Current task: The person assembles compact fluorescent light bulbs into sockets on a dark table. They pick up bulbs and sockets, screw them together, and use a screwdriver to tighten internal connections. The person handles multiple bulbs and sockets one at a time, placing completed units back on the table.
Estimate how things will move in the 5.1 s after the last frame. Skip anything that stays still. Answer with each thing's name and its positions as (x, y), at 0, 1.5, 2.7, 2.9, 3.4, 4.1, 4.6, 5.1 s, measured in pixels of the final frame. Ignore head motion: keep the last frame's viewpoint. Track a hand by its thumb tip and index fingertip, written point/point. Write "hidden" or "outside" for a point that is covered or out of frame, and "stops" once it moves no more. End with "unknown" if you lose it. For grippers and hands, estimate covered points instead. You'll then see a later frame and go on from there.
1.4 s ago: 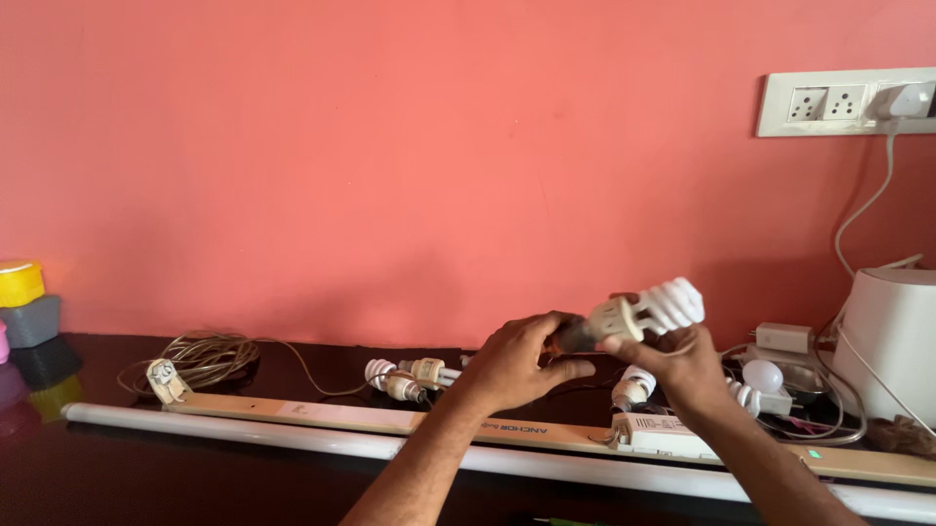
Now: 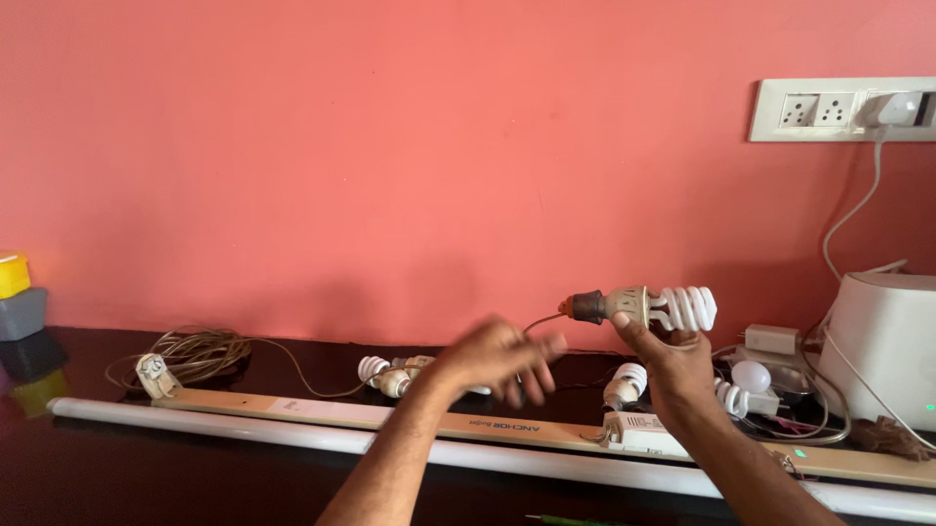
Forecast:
spiral CFL bulb in orange-topped socket: (641, 308) (572, 333) (579, 324) (577, 325) (574, 329) (568, 339) (565, 343) (550, 350)
long brown electrical wire: (319, 393) (308, 389) (327, 390) (327, 392) (328, 391) (331, 381) (331, 384) (361, 309)
left hand: (555, 342)/(537, 377) (540, 303)/(541, 297) (435, 376)/(438, 368) (433, 361)/(435, 360) (428, 353)/(434, 352) (434, 339)/(439, 338) (520, 332)/(510, 314) (529, 256)/(534, 273)
right hand: (626, 320)/(635, 303) (551, 355)/(570, 284) (559, 337)/(579, 293) (556, 336)/(578, 292) (555, 341)/(574, 296) (551, 357)/(563, 307) (545, 361)/(559, 310) (528, 360)/(550, 320)

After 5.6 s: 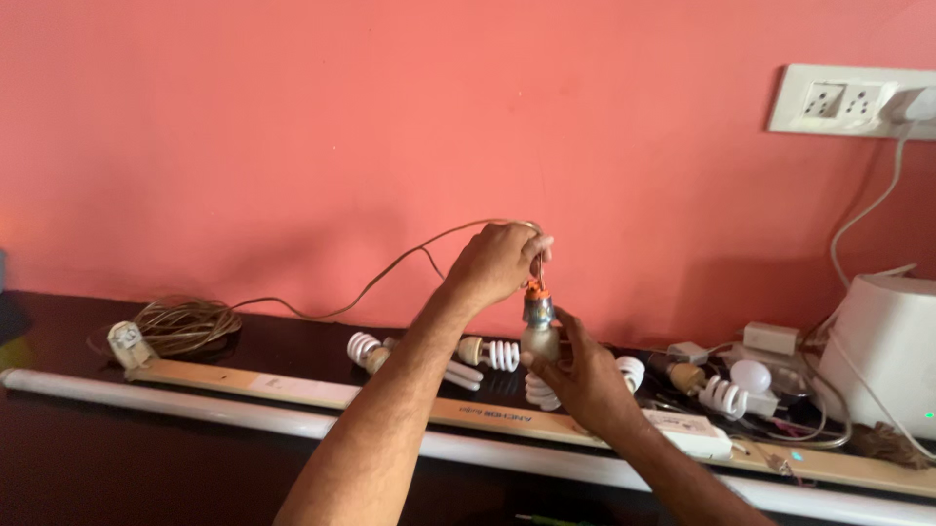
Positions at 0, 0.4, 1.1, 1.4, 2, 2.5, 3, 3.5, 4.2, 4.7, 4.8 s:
spiral CFL bulb in orange-topped socket: (541, 343) (522, 321) (522, 313) (519, 306) (566, 321) (579, 316) (589, 317) (588, 317) (604, 303) (633, 290) (636, 290)
long brown electrical wire: (366, 289) (361, 286) (354, 273) (363, 281) (381, 283) (380, 277) (379, 278) (382, 284) (386, 311) (334, 335) (334, 335)
left hand: (550, 237)/(544, 264) (535, 214)/(529, 241) (533, 197)/(529, 225) (521, 197)/(521, 221) (542, 207)/(556, 230) (545, 196)/(563, 224) (587, 261)/(569, 240) (589, 268)/(573, 244) (609, 263)/(594, 240) (546, 288)/(534, 309) (519, 320)/(508, 328)
right hand: (524, 359)/(554, 311) (579, 327)/(587, 303) (603, 322)/(598, 311) (657, 298)/(655, 288) (599, 325)/(580, 325) (584, 334)/(568, 326) (588, 333)/(593, 320) (589, 333)/(585, 315) (612, 316)/(597, 317) (644, 301)/(625, 309) (644, 298)/(626, 312)

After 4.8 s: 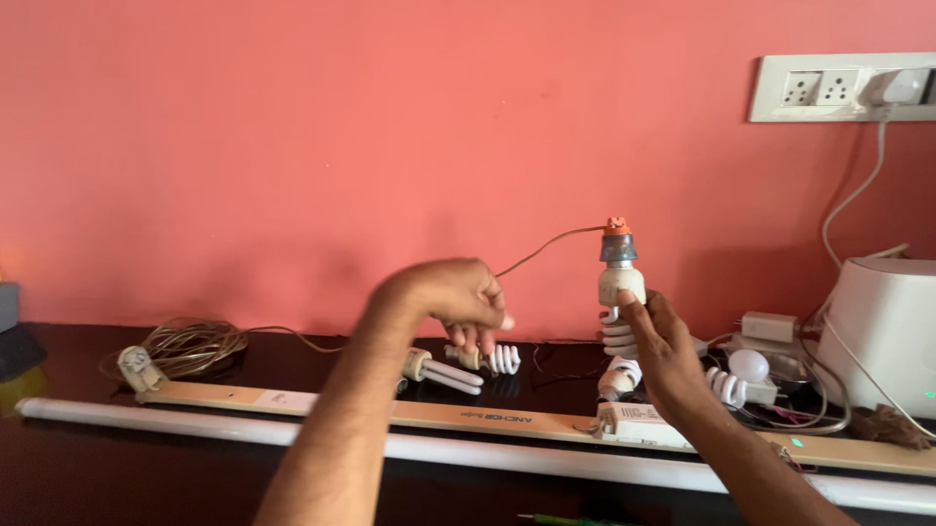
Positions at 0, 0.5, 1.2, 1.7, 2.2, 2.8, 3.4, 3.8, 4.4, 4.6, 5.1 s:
spiral CFL bulb in orange-topped socket: (620, 286) (602, 298) (567, 326) (573, 323) (578, 321) (571, 317) (507, 306) (502, 301) (513, 299) (512, 299) (516, 314)
long brown electrical wire: (325, 349) (377, 331) (382, 315) (388, 317) (389, 313) (368, 291) (363, 295) (347, 291) (350, 287) (355, 291) (348, 287)
left hand: (506, 322)/(498, 331) (497, 331)/(494, 328) (521, 266)/(526, 269) (529, 264)/(538, 263) (530, 263)/(542, 264) (551, 249)/(552, 249) (516, 210)/(523, 224) (522, 203)/(519, 219) (518, 195)/(526, 208) (518, 193)/(529, 208) (533, 223)/(522, 237)
right hand: (628, 294)/(613, 308) (612, 307)/(598, 316) (570, 337)/(571, 340) (569, 342)/(589, 318) (573, 345)/(592, 317) (567, 337)/(583, 315) (605, 305)/(607, 290) (583, 318)/(580, 314) (595, 312)/(605, 322) (594, 315)/(607, 327) (585, 323)/(595, 332)

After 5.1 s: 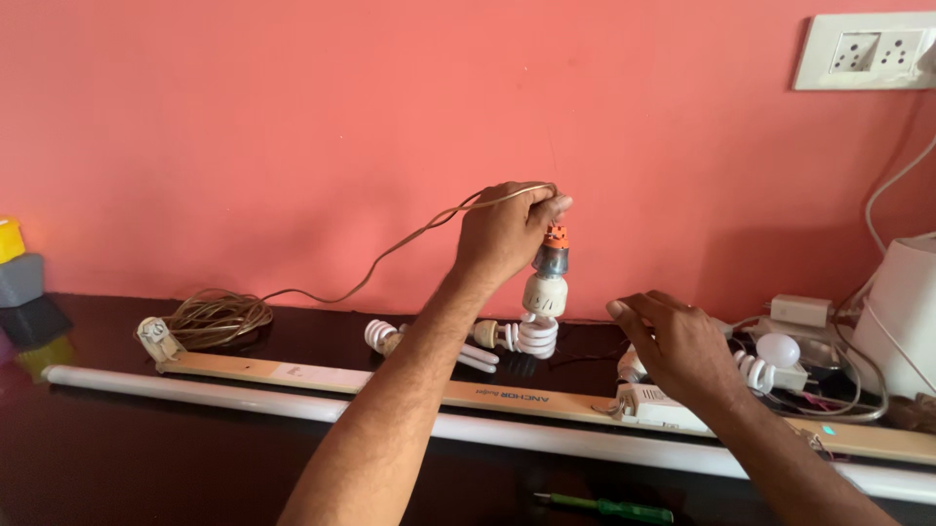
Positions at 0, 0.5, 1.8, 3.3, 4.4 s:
spiral CFL bulb in orange-topped socket: (546, 295) (522, 298) (576, 313) (582, 318) (550, 331)
long brown electrical wire: (374, 263) (382, 282) (397, 320) (314, 330) (272, 319)
left hand: (566, 199)/(554, 215) (547, 210)/(533, 215) (547, 226)/(557, 238) (449, 320)/(449, 330) (386, 324)/(378, 323)
right hand: (618, 306)/(627, 316) (619, 307)/(629, 318) (568, 339)/(576, 308) (569, 339)/(596, 320) (539, 354)/(565, 312)

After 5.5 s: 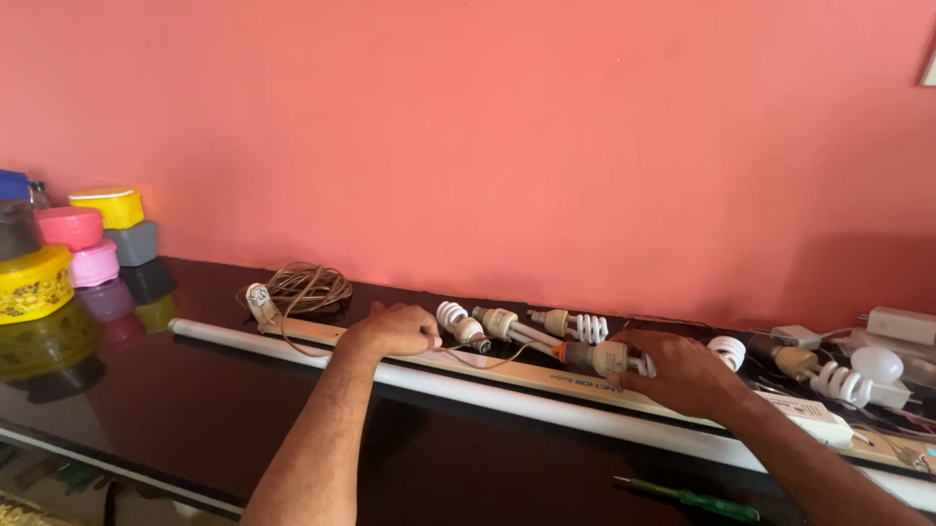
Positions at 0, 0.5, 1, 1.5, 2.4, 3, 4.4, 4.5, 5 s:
spiral CFL bulb in orange-topped socket: (608, 358) (611, 362) (615, 360) (614, 360) (656, 365) stops
long brown electrical wire: (314, 354) (313, 372) (322, 368) (321, 370) (325, 370) (365, 365) stops
left hand: (435, 343)/(434, 349) (460, 358)/(457, 353) (469, 350)/(474, 345) (459, 348)/(469, 343) (483, 353)/(476, 356) (492, 360)/(507, 335) (601, 329)/(597, 288) (665, 327)/(656, 285) (665, 335)/(659, 302)
right hand: (607, 381)/(617, 341) (605, 384)/(620, 346) (613, 384)/(626, 348) (611, 381)/(624, 345) (618, 372)/(625, 327) (740, 328)/(740, 308) (868, 301)/(889, 288) (868, 300)/(886, 292) (811, 337)/(819, 327)

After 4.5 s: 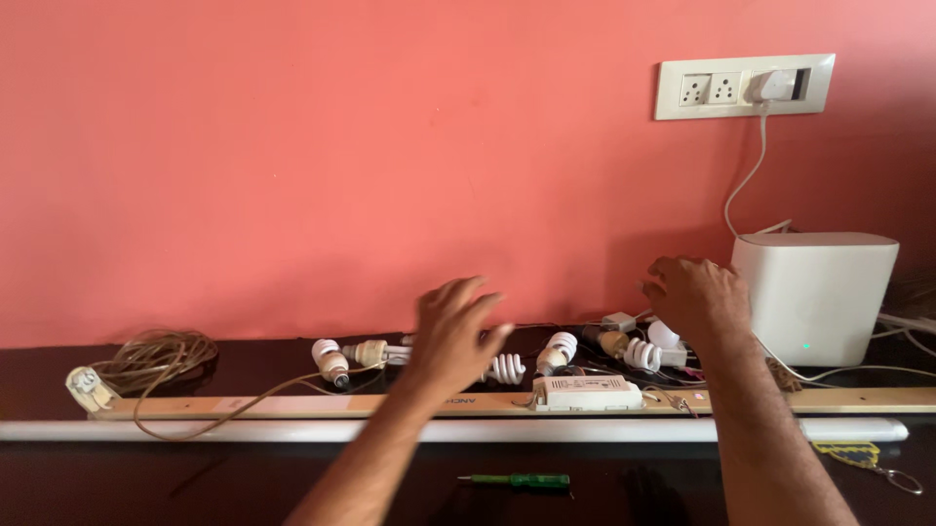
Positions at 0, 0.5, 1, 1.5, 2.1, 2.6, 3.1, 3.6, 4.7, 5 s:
empty bulb socket with wire: hidden hidden hidden hidden (602, 352) (611, 317) (636, 280) (566, 279) (497, 280) (539, 227)
left hand: (506, 332)/(495, 297) (513, 339)/(506, 311) (532, 350)/(527, 325) (505, 326)/(509, 308) (455, 325)/(473, 293) (468, 348)/(488, 317) (533, 352)/(538, 314) (551, 328)/(533, 261) (515, 289)/(498, 271) (561, 237)/(537, 216)
right hand: (645, 285)/(657, 277) (617, 320)/(622, 311) (572, 367)/(586, 362) (596, 356)/(583, 357) (604, 329)/(592, 340) (594, 329)/(601, 321) (620, 279)/(638, 261) (555, 301)/(565, 261) (774, 261)/(736, 280) (604, 345)/(629, 355)

